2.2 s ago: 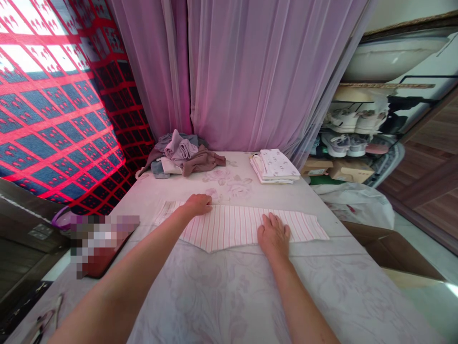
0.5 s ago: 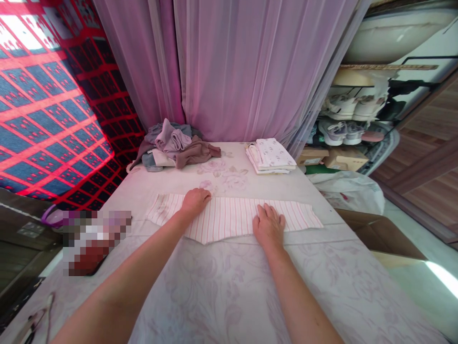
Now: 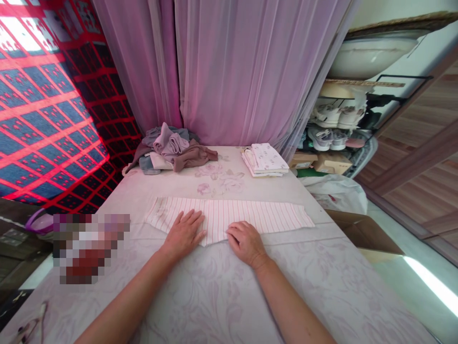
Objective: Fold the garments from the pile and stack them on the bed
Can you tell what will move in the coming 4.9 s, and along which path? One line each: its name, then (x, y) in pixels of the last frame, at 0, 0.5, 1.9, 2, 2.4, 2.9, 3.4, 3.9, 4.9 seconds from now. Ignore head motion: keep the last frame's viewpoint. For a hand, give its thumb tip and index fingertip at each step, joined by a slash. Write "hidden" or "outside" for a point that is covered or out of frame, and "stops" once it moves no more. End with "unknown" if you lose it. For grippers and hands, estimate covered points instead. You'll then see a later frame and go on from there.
left hand: (205, 232)/(205, 218) (206, 236)/(204, 218) (177, 237)/(180, 228) (176, 234)/(179, 228) (172, 235)/(178, 232) stops
right hand: (230, 234)/(226, 236) (219, 247)/(213, 243) (205, 238)/(202, 237) (205, 239)/(202, 238) (204, 232)/(203, 235) (192, 203)/(192, 203) (192, 204)/(192, 201) (191, 203)/(192, 204) (191, 198)/(192, 200)

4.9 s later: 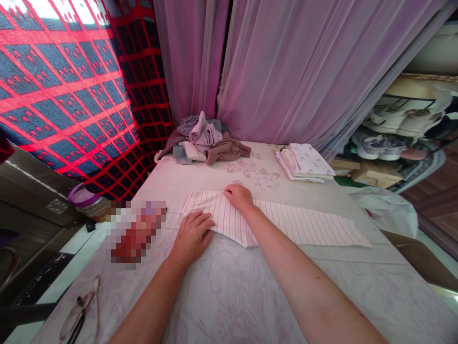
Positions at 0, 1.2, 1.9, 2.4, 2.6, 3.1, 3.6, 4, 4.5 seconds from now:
pink and white striped pants: (268, 220) (267, 219) (263, 217) (260, 223) (259, 223) (259, 220) (258, 221) (263, 219) (262, 217)
left hand: (209, 232)/(215, 226) (213, 234)/(213, 222) (212, 234)/(214, 222) (212, 234)/(213, 222) (212, 234)/(213, 222) (222, 237)/(230, 230) (242, 245)/(244, 244) (249, 248)/(252, 242) (257, 243)/(262, 240)
right hand: (225, 193)/(224, 195) (207, 191)/(210, 191) (209, 190)/(213, 193) (244, 198)/(245, 201) (243, 196)/(243, 198) (257, 201)/(254, 201) (254, 198)/(255, 200) (264, 198)/(264, 201) (280, 197)/(282, 201)

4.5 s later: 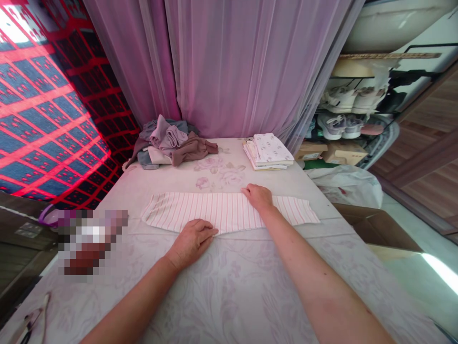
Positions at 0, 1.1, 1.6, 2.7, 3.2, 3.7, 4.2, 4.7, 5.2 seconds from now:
left hand: (211, 237)/(219, 233) (244, 243)/(243, 220) (208, 226)/(208, 211) (157, 206)/(152, 208) (162, 196)/(159, 205) (150, 197)/(154, 192) (181, 210)/(179, 201) (185, 208)/(183, 200) (201, 230)/(201, 213)
right hand: (242, 189)/(246, 193) (273, 199)/(272, 190) (256, 211)/(254, 201) (203, 253)/(199, 236) (204, 253)/(199, 236) unknown

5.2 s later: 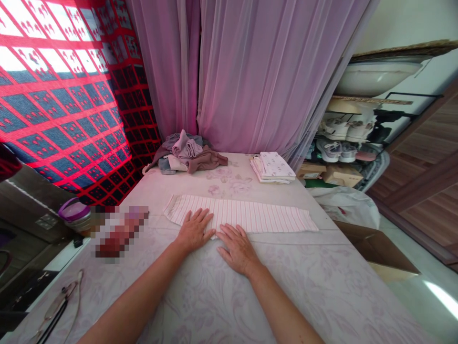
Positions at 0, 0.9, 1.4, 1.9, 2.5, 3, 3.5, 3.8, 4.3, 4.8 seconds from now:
pink and white striped pants: (236, 213) (236, 213) (236, 213) (236, 214) (218, 212) (215, 213) (215, 212) (211, 210) (211, 210) (214, 208)
left hand: (214, 230)/(213, 215) (229, 243)/(234, 230) (228, 243)/(233, 229) (229, 242)/(233, 229) (223, 233)/(226, 228) (206, 217)/(211, 218) (211, 219)/(215, 216) (237, 217)/(242, 211) (233, 225)/(234, 221) (234, 224)/(233, 226)
right hand: (218, 249)/(213, 234) (272, 230)/(267, 229) (305, 222)/(314, 229) (303, 219)/(308, 216) (243, 214)/(240, 211) (226, 221)/(225, 217) (251, 217)/(247, 214) (256, 218)/(252, 210) (259, 228)/(255, 225) (260, 229)/(256, 229)

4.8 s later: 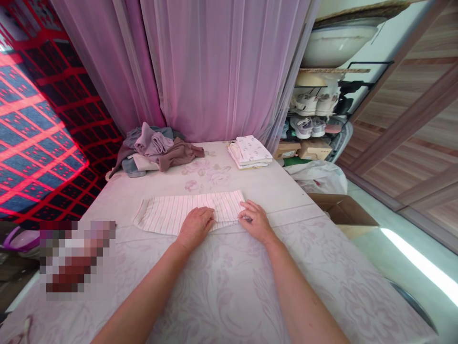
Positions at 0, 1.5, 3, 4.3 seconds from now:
left hand: (213, 220)/(214, 222) (223, 216)/(221, 201) stops
right hand: (242, 219)/(238, 220) (245, 193)/(238, 188) (230, 194)/(235, 194) (228, 190)/(235, 191)

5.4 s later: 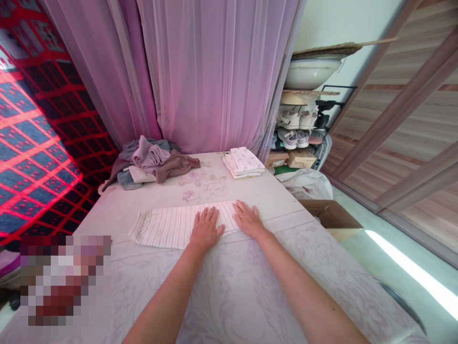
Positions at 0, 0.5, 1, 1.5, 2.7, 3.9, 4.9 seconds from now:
pink and white striped pants: (188, 224) (188, 224) (188, 224) (188, 224) (188, 229) (166, 231) (173, 232)
left hand: (222, 226)/(219, 212) (209, 218)/(212, 211) (201, 231)/(204, 221) (197, 235)/(203, 229) (189, 211)/(191, 209) (144, 226)/(146, 217) (171, 225)/(162, 213)
right hand: (236, 215)/(234, 205) (255, 220)/(250, 221) (245, 223)/(249, 230) (246, 223)/(248, 228) (235, 229)/(230, 227) (226, 231)/(220, 230) (174, 224)/(177, 211)

